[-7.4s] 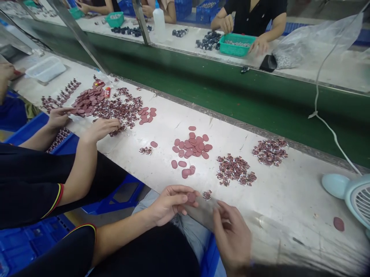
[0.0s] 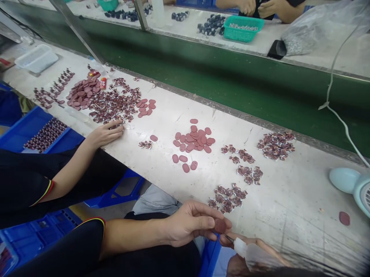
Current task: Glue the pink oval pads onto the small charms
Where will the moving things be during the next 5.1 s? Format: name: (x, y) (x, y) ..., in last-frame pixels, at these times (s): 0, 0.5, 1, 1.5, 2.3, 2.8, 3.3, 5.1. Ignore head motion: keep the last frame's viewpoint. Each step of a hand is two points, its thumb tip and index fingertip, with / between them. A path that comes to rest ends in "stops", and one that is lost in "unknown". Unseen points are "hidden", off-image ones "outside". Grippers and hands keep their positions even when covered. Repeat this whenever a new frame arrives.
pink oval pad: (220, 225) (217, 220) (201, 195) (206, 206) (204, 205) (203, 206) (215, 225) (244, 257)
small red metal charm: hidden hidden hidden hidden hidden hidden (221, 226) (244, 256)
left hand: (214, 221)/(220, 219) (212, 216)/(221, 214) (199, 193)/(203, 191) (205, 203)/(209, 201) (204, 201)/(207, 201) (204, 202)/(207, 201) (213, 227)/(216, 218) (194, 165)/(196, 165)

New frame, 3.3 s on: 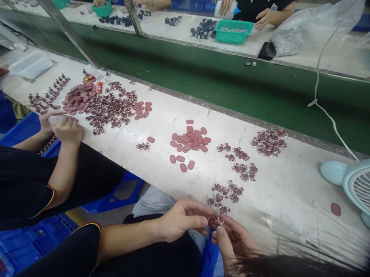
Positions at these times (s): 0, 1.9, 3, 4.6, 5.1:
clear glue bottle: (282, 230) (282, 230) (282, 230) hidden (265, 246)
pink oval pad: (212, 222) (244, 253) hidden hidden hidden
small red metal charm: (219, 222) (244, 252) hidden hidden hidden
pink oval pad: hidden hidden (211, 218) (218, 220) (218, 220)
left hand: (210, 223)/(214, 215) (191, 165)/(193, 164) (202, 214)/(210, 210) (215, 220)/(221, 215) (214, 219)/(221, 213)
right hand: (215, 223)/(217, 215) (245, 253)/(245, 255) (305, 261)/(272, 225) unknown

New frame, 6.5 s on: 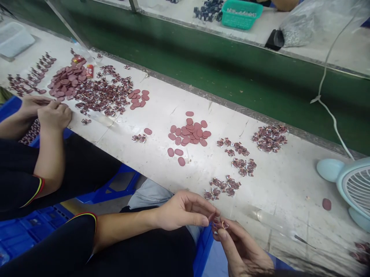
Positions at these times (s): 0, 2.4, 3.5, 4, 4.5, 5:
pink oval pad: (214, 221) (231, 250) (225, 237) hidden hidden hidden
small red metal charm: (220, 225) (234, 251) (226, 238) hidden hidden hidden
pink oval pad: hidden hidden (194, 169) (201, 203) (195, 191) (196, 189)
left hand: (210, 227)/(215, 213) (193, 166)/(196, 165) (199, 175)/(204, 170) (202, 203)/(204, 198) (197, 191)/(198, 186) (199, 191)/(198, 185)
right hand: (216, 226)/(221, 220) (231, 248)/(230, 251) (219, 232)/(222, 234) (272, 260)/(244, 251) (223, 236)/(225, 242) (217, 230)/(218, 238)

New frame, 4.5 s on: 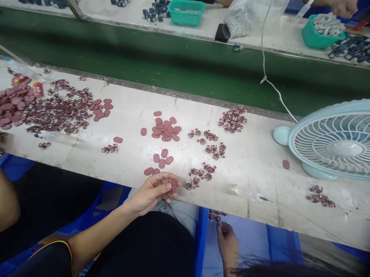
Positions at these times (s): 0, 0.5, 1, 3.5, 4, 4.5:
clear glue bottle: (245, 192) (245, 192) (245, 192) hidden (253, 206) (250, 191)
pink oval pad: (173, 185) (174, 183) (179, 188) (195, 206) (193, 204) (175, 186)
left hand: (173, 184)/(176, 179) (175, 183)/(176, 179) (178, 191)/(182, 184) (189, 209)/(203, 201) (187, 206)/(201, 198) (171, 185)/(180, 182)

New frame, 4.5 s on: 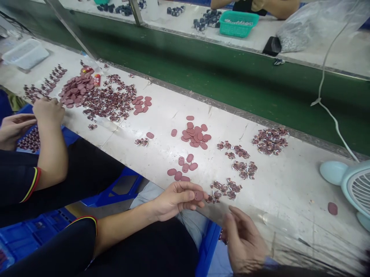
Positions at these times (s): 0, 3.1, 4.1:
pink oval pad: (198, 195) (235, 253) hidden
left hand: (197, 194)/(202, 192) (190, 170)/(197, 170) (200, 198)/(205, 196)
right hand: (223, 210)/(219, 202) (235, 251)/(233, 254) (278, 261)/(255, 256)

